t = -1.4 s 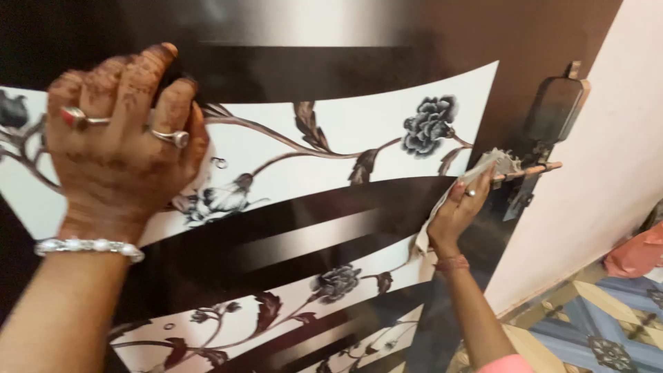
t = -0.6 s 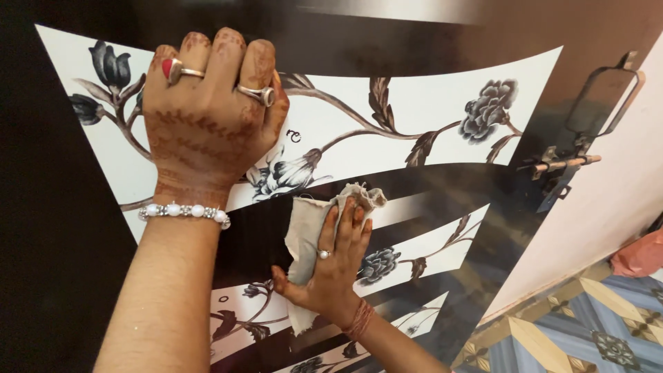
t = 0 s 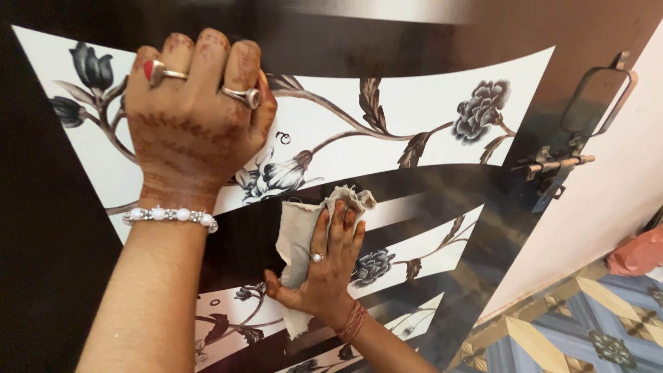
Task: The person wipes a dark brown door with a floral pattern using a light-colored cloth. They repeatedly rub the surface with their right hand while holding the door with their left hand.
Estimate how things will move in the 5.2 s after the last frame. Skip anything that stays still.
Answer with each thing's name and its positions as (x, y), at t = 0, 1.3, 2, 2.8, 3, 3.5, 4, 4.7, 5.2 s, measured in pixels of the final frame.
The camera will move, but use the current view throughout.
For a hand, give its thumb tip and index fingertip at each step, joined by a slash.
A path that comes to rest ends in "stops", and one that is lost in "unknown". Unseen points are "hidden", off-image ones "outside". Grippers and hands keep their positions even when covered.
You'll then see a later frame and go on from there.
light beige cloth: (308, 236) (306, 236) (307, 237) (306, 237) (306, 237) (308, 234) (308, 263) (290, 283) (292, 276)
left hand: (234, 78)/(234, 63) (250, 71)/(241, 66) (250, 67)/(240, 59) (247, 68)/(238, 63) (250, 74)/(238, 63) (254, 80)/(248, 63) (253, 67)/(246, 57) (258, 66)/(248, 49) (259, 66)/(250, 52)
right hand: (270, 268)/(326, 212) (272, 271)/(327, 212) (274, 270)/(329, 212) (273, 272)/(328, 211) (271, 273)/(328, 212) (274, 271)/(330, 212) (299, 287)/(312, 241) (268, 326)/(263, 282) (262, 318)/(274, 276)

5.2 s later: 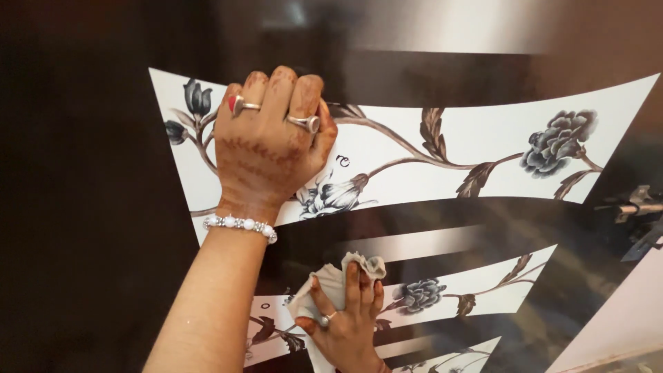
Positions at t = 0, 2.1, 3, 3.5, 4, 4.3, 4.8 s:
light beige cloth: (331, 288) (279, 114) (537, 30) (586, 118) (301, 62) (330, 68) (552, 96)
left hand: (313, 106)/(305, 95) (294, 117)/(262, 70) (302, 105)/(301, 54) (287, 89)/(282, 63) (263, 106)/(262, 82) (258, 117)/(259, 99) (248, 116)/(252, 91)
right hand: (300, 322)/(315, 286) (179, 22)/outside outside (552, 113)/(625, 84) (296, 105)/(286, 30) (316, 88)/(316, 26) (562, 33)/outside

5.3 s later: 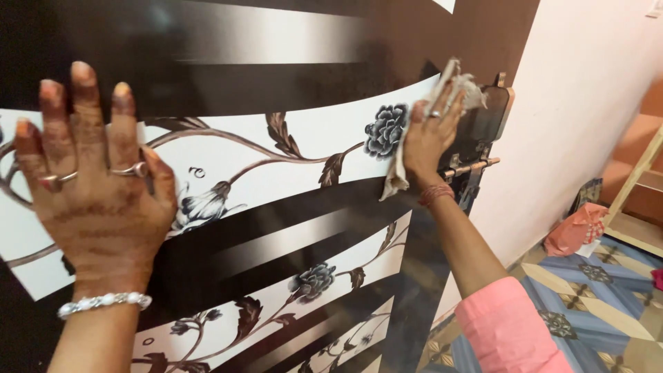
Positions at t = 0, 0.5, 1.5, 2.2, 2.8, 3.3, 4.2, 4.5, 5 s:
light beige cloth: (430, 116) (158, 130) (424, 100) (231, 122) (236, 128) (230, 124) (231, 129) stops
left hand: (144, 149)/(117, 81) (130, 141)/(100, 82) (145, 150)/(117, 94) (179, 154)/(118, 102) (182, 189)/(169, 138) (216, 251)/(254, 227) (207, 212)/(190, 158) (181, 189)/(108, 134) (157, 167)/(70, 112)
right hand: (416, 104)/(450, 83) (147, 160)/(142, 94) (405, 108)/(426, 72) (209, 165)/(198, 115) (209, 171)/(202, 123) (210, 171)/(202, 124) (209, 170)/(205, 113) (214, 172)/(210, 114) (220, 168)/(212, 113)

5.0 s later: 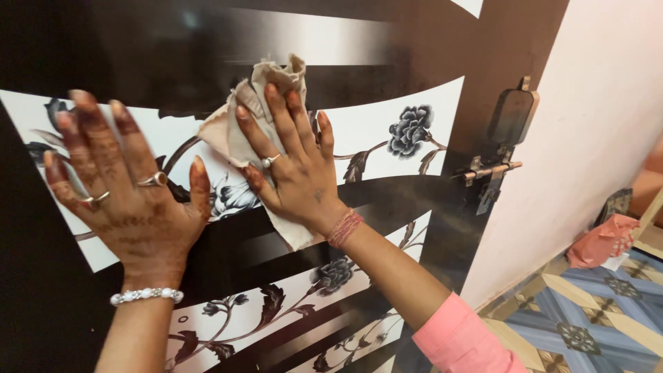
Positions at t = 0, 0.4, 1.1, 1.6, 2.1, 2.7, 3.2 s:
light beige cloth: (261, 130) (205, 162) (436, 116) (389, 104) (233, 141) (454, 104) (365, 103)
left hand: (190, 161)/(119, 111) (171, 157)/(135, 106) (186, 160)/(152, 107) (195, 152)/(166, 101) (194, 159)/(170, 107) (188, 160)/(169, 105) (190, 162)/(173, 110)
right hand: (246, 164)/(241, 113) (201, 199)/(181, 149) (426, 120)/(453, 86) (370, 105)/(411, 86) (221, 180)/(196, 129) (440, 111)/(466, 84) (344, 116)/(386, 85)

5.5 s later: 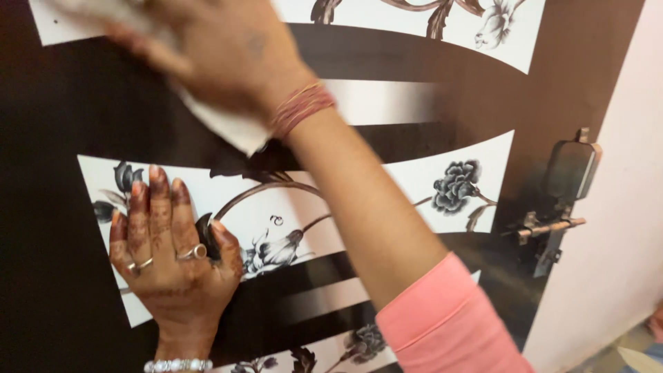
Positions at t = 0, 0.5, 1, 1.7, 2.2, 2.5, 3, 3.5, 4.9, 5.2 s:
light beige cloth: hidden hidden (464, 80) (479, 185) (444, 251) (369, 262) (260, 294) (488, 138) (503, 158) (424, 98)
left hand: (208, 220)/(175, 182) (216, 224)/(178, 187) (212, 227)/(172, 187) (196, 235)/(189, 234) (184, 227)/(187, 234) (183, 234)/(145, 201) (191, 223)/(161, 184) (193, 225)/(157, 190) (191, 231)/(175, 206) (197, 227)/(184, 207)

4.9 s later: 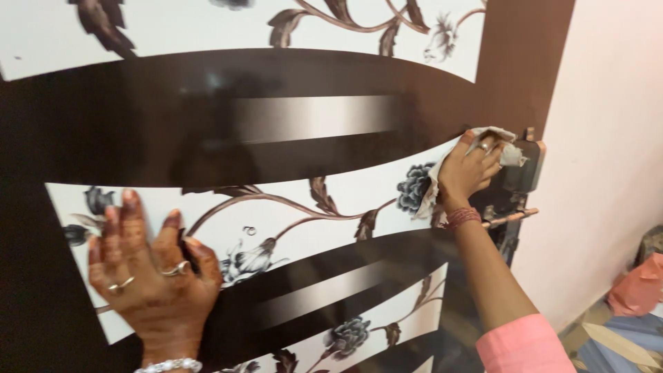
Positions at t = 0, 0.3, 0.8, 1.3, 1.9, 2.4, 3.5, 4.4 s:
light beige cloth: (466, 153) (393, 105) (168, 177) (326, 74) (476, 121) (354, 70) (458, 137) (257, 148)
left hand: (188, 240)/(171, 217) (193, 235)/(180, 217) (196, 236)/(176, 227) (197, 239)/(188, 236) (198, 237)/(190, 233) (203, 231)/(197, 229) (209, 233)/(203, 228) (209, 237)/(203, 229)
right hand: (467, 134)/(491, 133) (376, 95)/(414, 79) (174, 218)/(131, 175) (310, 96)/(312, 40) (463, 117)/(485, 101) (330, 68)/(364, 28) (465, 111)/(486, 99) (254, 180)/(228, 137)

